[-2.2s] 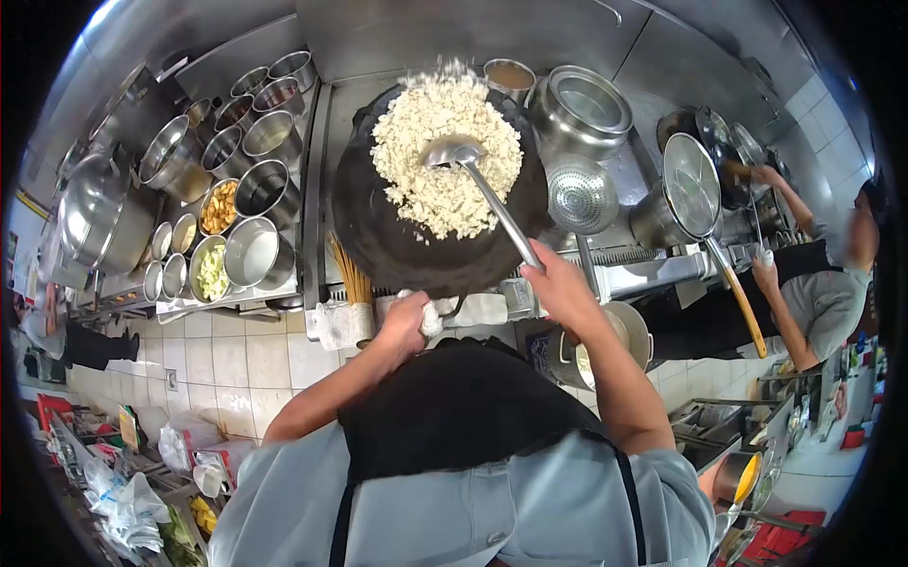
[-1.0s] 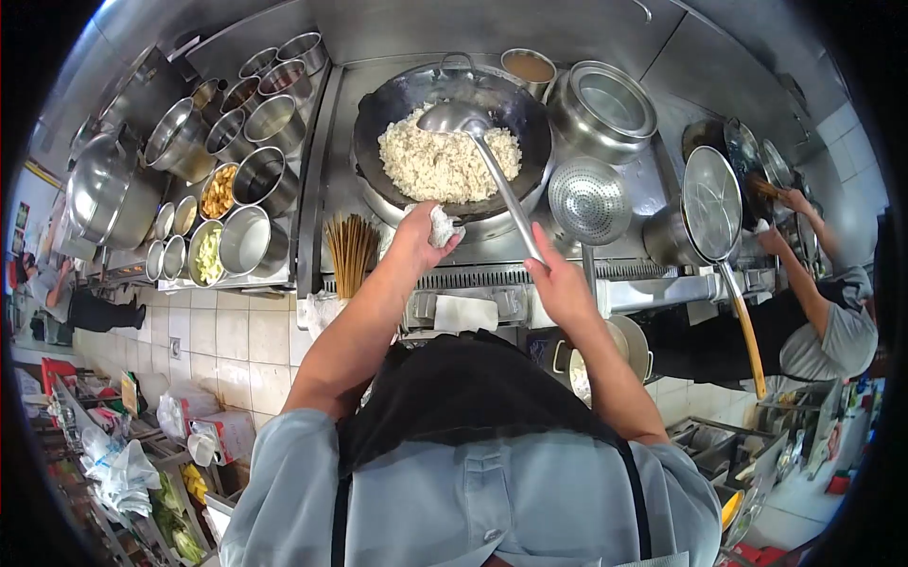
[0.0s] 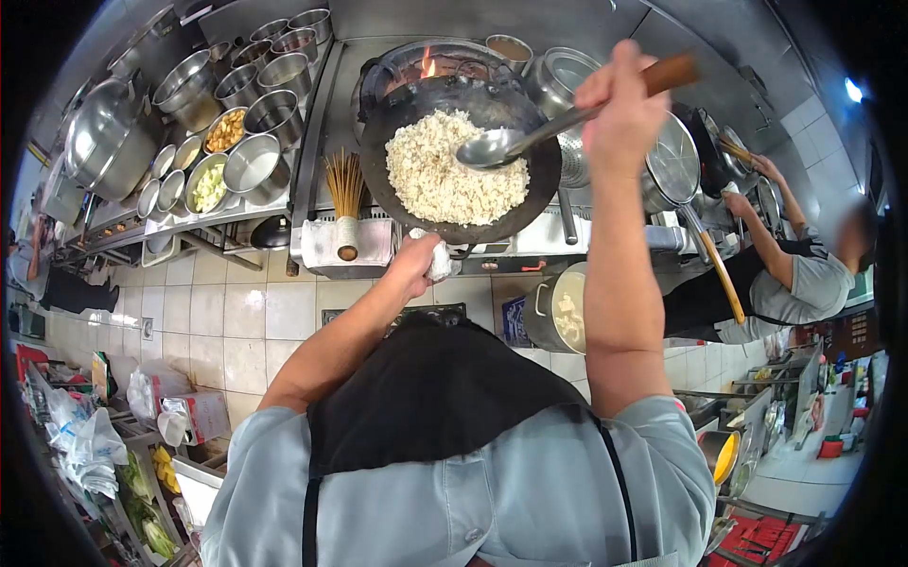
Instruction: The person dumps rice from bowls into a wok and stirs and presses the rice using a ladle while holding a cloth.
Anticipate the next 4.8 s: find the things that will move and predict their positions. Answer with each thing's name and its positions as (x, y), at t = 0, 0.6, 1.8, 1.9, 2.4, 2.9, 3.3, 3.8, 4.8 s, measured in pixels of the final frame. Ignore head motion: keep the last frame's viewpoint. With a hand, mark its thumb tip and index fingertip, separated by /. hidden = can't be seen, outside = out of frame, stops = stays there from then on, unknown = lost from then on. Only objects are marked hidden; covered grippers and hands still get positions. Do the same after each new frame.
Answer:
steel ladle with wooden handle: (553, 126) (477, 105) (522, 71) (516, 87) (470, 74) (429, 118) (433, 127) (446, 130) (508, 147)
right hand: (624, 55)/(618, 85) (500, 18)/(507, 41) outside/(550, 11) (548, 2)/(550, 20) outside/(496, 13) (408, 31)/(425, 55) (407, 40)/(418, 65) (409, 33)/(421, 58) (524, 65)/(531, 93)

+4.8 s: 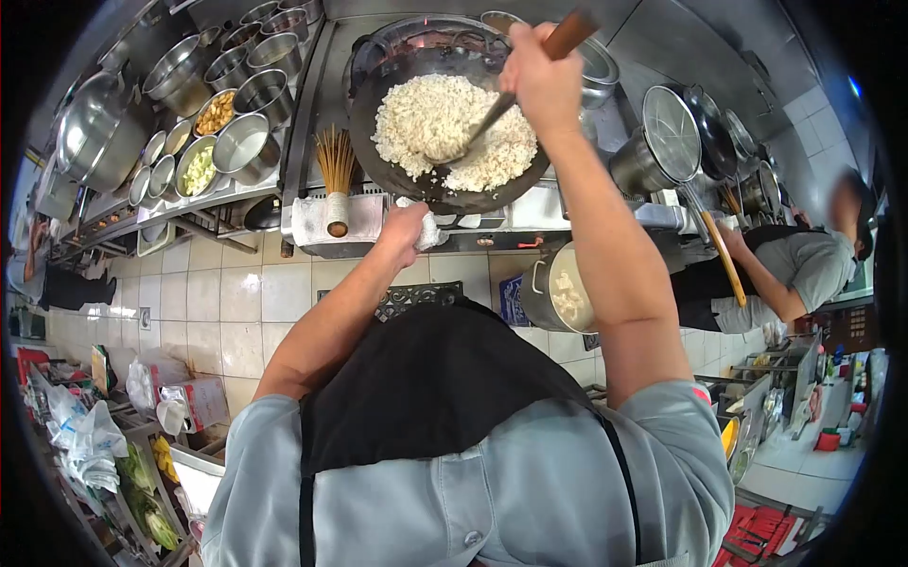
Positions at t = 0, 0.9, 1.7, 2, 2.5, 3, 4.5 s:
steel ladle with wooden handle: (497, 111) (476, 105) (524, 95) (515, 97) (578, 73) (515, 61) (450, 34)
left hand: (427, 207)/(430, 201) (425, 208)/(424, 202) (427, 207)/(423, 199) (428, 206)/(424, 199) (428, 210)/(422, 206) (424, 214)/(413, 210) (422, 216)/(414, 209)
right hand: (512, 27)/(521, 56) (479, 4)/(483, 34) (562, 5)/(566, 28) (534, 16)/(544, 39) outside outside outside

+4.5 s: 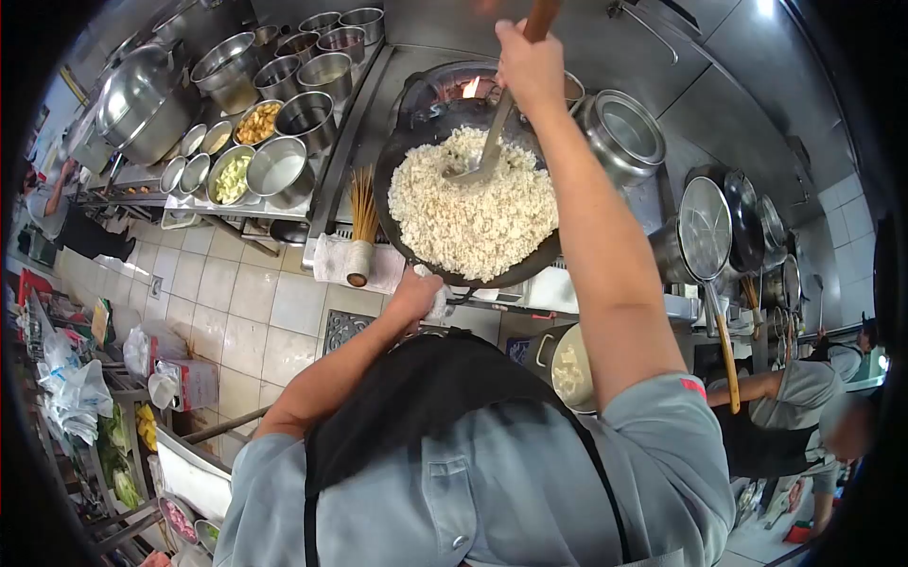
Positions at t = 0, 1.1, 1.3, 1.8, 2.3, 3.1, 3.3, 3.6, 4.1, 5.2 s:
steel ladle with wooden handle: (501, 116) (533, 188) (499, 225) (535, 204) (580, 225) (550, 180) (618, 190) (596, 174) (588, 137) (484, 209)
white cloth: (437, 298) (447, 297) (447, 299) (454, 301) (453, 302) (449, 300) (448, 301) (446, 302) (445, 304) (456, 298)
left hand: (442, 285)/(435, 273) (446, 278)/(441, 274) (447, 278)/(447, 278) (455, 281)/(457, 286) (456, 282)/(459, 284) (454, 278)/(456, 285) (453, 279)/(456, 285) (451, 283)/(452, 289) (447, 285)/(446, 283) (454, 278)/(447, 278)
right hand: (502, 25)/(503, 48) (604, 120)/(600, 147) (554, 130)/(561, 160) (572, 121)/(578, 151) (601, 130)/(606, 159) (609, 99)/(610, 115) (674, 102)/(675, 125) (652, 94)/(655, 117) (631, 76)/(625, 97) (495, 146)/(503, 165)

